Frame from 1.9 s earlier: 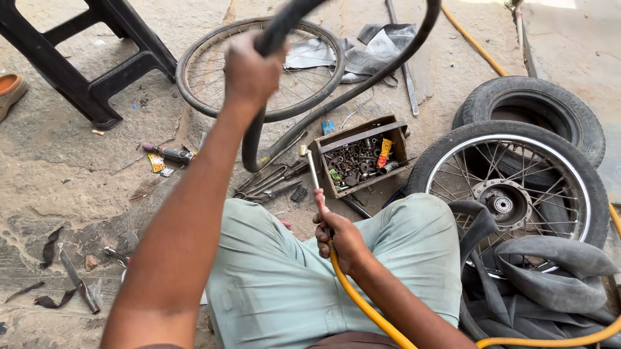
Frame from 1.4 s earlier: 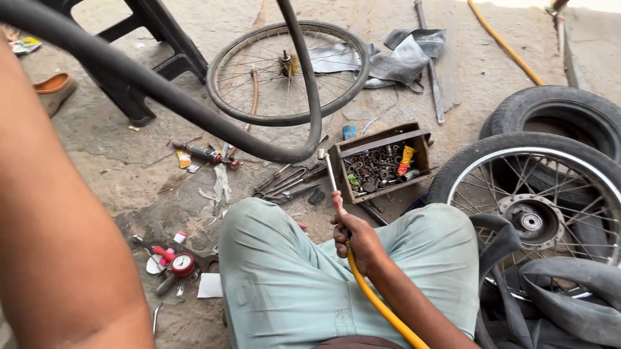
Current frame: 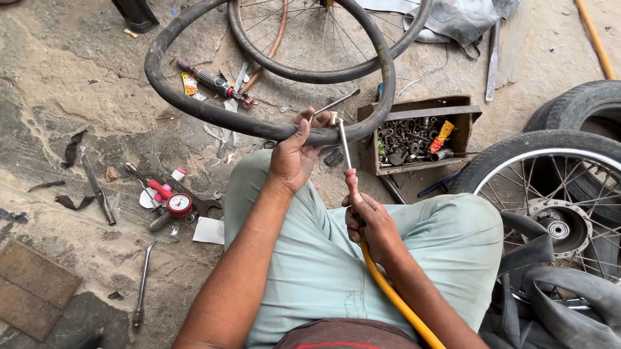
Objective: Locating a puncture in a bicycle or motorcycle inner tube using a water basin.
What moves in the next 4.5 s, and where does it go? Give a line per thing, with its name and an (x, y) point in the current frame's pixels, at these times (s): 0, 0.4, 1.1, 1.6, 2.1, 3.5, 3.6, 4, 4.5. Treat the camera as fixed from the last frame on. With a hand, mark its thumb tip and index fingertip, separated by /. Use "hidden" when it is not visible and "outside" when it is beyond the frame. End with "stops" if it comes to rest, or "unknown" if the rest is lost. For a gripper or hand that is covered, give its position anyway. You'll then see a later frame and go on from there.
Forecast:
black bicycle inner tube: (228, 120) (247, 122) (256, 129) (258, 129) (255, 127) (254, 117) (253, 114) (249, 112) (250, 106)
yellow air hose with metal inflator nozzle: (365, 247) (368, 246) (366, 245) (365, 245) (364, 245) (351, 252) (351, 252) (352, 249) (353, 246)
left hand: (305, 122)/(311, 113) (346, 149)/(342, 145) (358, 150)/(350, 147) (359, 149)/(351, 148) (357, 149)/(351, 149) (351, 145)/(345, 147) (351, 145)/(345, 146) (346, 140)/(341, 141) (346, 138)/(340, 141)
right hand: (356, 194)/(345, 205) (367, 192)/(351, 203) (367, 188)/(351, 200) (367, 189)/(351, 201) (366, 190)/(350, 202) (351, 197)/(339, 213) (352, 197)/(340, 213) (350, 193)/(339, 210) (349, 190)/(338, 208)

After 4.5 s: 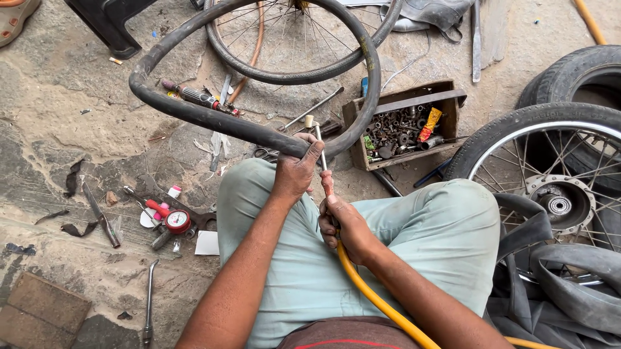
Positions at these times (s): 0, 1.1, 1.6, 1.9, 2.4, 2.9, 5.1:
black bicycle inner tube: (223, 123) (230, 124) (230, 121) (230, 122) (233, 123) (237, 116) (239, 107)
yellow air hose with metal inflator nozzle: (342, 250) (359, 247) (354, 251) (357, 244) (358, 245) (356, 254) (341, 183)
left hand: (322, 143)/(318, 146) (328, 147)/(322, 145) (329, 148)/(323, 148) (329, 146)/(322, 145) (328, 145)/(323, 144) (331, 147)/(325, 148) (339, 151)/(334, 155)
right hand: (332, 194)/(324, 213) (341, 190)/(334, 207) (338, 196)/(333, 214) (340, 192)/(335, 210) (340, 188)/(334, 206) (339, 196)/(334, 214) (339, 193)/(345, 206)

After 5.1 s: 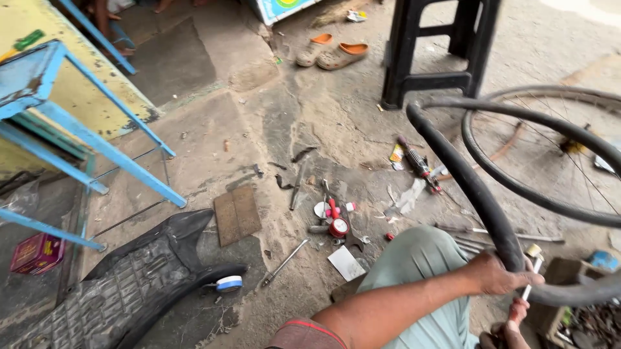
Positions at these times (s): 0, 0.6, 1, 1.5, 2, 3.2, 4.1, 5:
black bicycle inner tube: (471, 184) (464, 189) (457, 194) (432, 195) (450, 198) (456, 200) stops
yellow air hose with metal inflator nozzle: (517, 315) outside outside outside outside outside outside outside
left hand: (544, 286)/(529, 285) (541, 287)/(529, 281) (539, 281)/(531, 274) (515, 259)/(515, 244) (545, 285)/(540, 258) (560, 294)/(554, 266) (562, 294)/(553, 267) (552, 291)/(548, 278)
right hand: (506, 321)/(503, 338) (513, 329)/(491, 336) (525, 334)/(503, 340) outside (594, 348)/(563, 343) (555, 341)/(533, 333) (552, 341)/(531, 333) (524, 335)/(502, 339)

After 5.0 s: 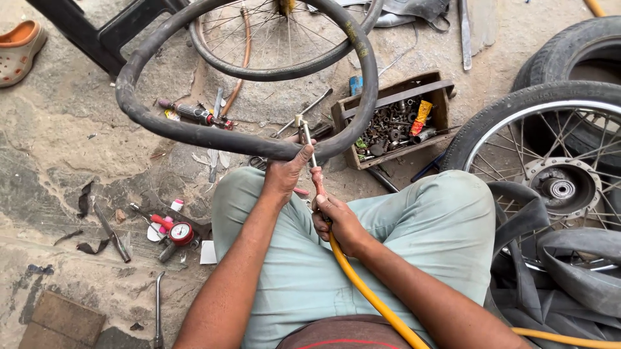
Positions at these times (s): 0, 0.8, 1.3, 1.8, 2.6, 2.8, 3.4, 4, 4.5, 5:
yellow air hose with metal inflator nozzle: (334, 243) (357, 246) (346, 197) stops
left hand: (312, 148)/(310, 137) (311, 175)/(315, 174) unknown
right hand: (320, 194)/(315, 208) (355, 205)/(372, 179) outside outside outside outside unknown

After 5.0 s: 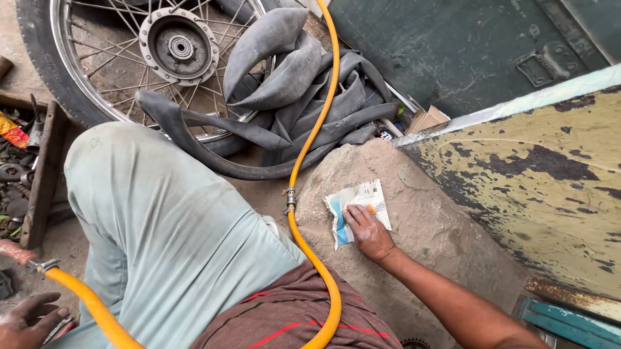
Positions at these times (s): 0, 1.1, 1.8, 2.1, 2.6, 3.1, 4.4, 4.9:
yellow air hose with metal inflator nozzle: (66, 278) (66, 278) (66, 278) (66, 278) (87, 278) (118, 224) outside outside
handful of orange snack bits: (370, 210) (351, 210) hidden hidden hidden hidden hidden hidden
left hand: (69, 309)/(57, 296) (62, 310)/(52, 298) (57, 312)/(46, 298) (48, 311)/(37, 296) outside outside outside outside
right hand: (355, 226)/(345, 209) (350, 187)/(344, 194) outside outside outside (29, 259)/(20, 254) outside outside

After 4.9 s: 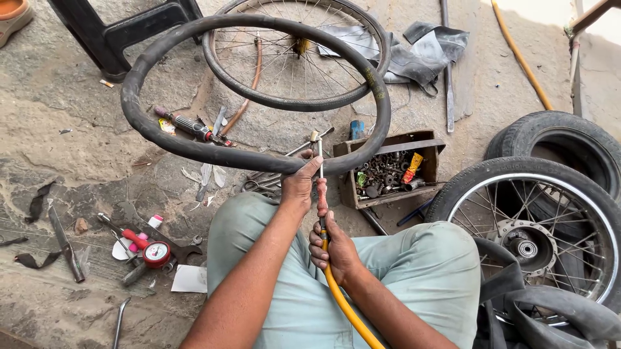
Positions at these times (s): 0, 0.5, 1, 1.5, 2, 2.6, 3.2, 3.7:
black bicycle inner tube: (221, 156) (227, 158) (227, 159) (231, 156) (234, 155) (233, 152) (228, 159) (240, 169)
yellow air hose with metal inflator nozzle: (330, 276) (332, 275) (333, 273) (340, 273) (343, 272) (344, 271) (358, 248) (433, 235)
left hand: (319, 159)/(311, 153) (321, 161)/(313, 156) (325, 164)/(316, 157) (324, 162)/(317, 155) (326, 163)/(319, 156) (328, 161)/(320, 154) (323, 164)/(316, 156) (330, 172)/(320, 161)
right hand: (333, 211)/(319, 230) (335, 213)/(322, 233) (337, 214)/(325, 234) (339, 212)/(328, 232) (342, 212)/(332, 232) (347, 211)/(334, 231) (363, 205)/(349, 215) outside/(469, 332)

